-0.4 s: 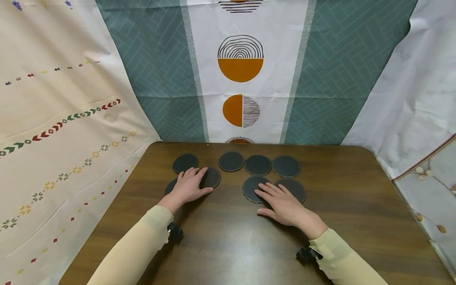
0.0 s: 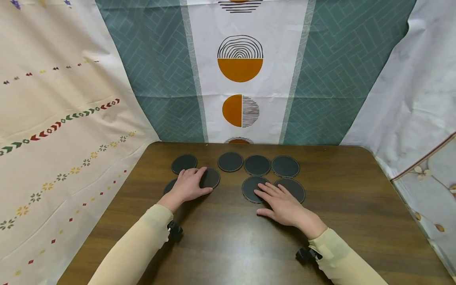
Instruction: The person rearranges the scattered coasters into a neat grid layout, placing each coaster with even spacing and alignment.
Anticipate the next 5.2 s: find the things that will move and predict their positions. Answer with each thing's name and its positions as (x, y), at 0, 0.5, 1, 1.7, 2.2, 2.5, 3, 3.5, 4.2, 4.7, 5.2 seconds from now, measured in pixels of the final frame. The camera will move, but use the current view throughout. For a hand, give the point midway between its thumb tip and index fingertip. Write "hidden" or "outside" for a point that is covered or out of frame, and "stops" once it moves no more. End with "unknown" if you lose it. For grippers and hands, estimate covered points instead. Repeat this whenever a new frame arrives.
dark brown round coaster: (207, 179) (208, 179) (221, 186) (227, 188) stops
left hand: (207, 179) (207, 178) (219, 188) (227, 190) (227, 190) (227, 190) (226, 186) (226, 160) (234, 159) stops

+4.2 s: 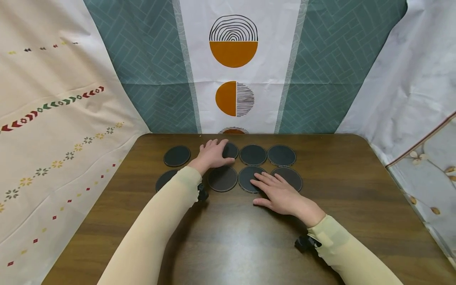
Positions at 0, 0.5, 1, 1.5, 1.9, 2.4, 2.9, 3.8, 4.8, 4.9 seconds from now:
left hand: (228, 150) (228, 150) (229, 151) (228, 152) (228, 153) (228, 152) (225, 152) (205, 157) (176, 173) (174, 175)

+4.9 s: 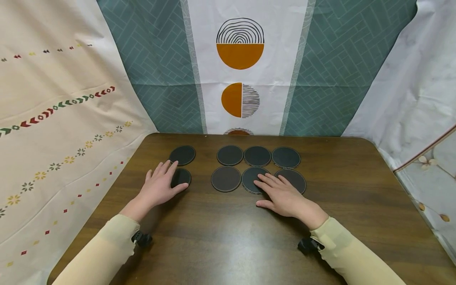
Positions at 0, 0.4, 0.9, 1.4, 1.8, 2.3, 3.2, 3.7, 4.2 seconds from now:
black round coaster: (177, 180) (177, 180) (177, 180) (177, 180) (177, 181) (183, 180) (196, 178) stops
left hand: (179, 173) (177, 177) (176, 179) (177, 178) (178, 179) (183, 178) (196, 177) stops

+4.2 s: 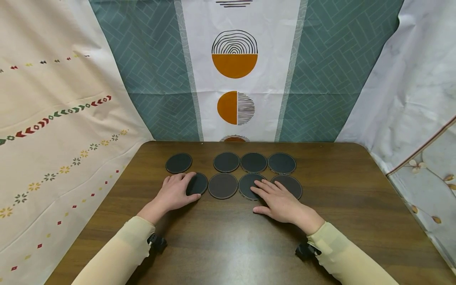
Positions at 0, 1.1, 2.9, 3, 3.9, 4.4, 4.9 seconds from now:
black round coaster: (179, 163) (179, 163) (180, 163) (180, 163) (181, 162) (187, 161) (195, 161)
left hand: (195, 184) (185, 170) (181, 161) (181, 161) (180, 161) (186, 159) (195, 159)

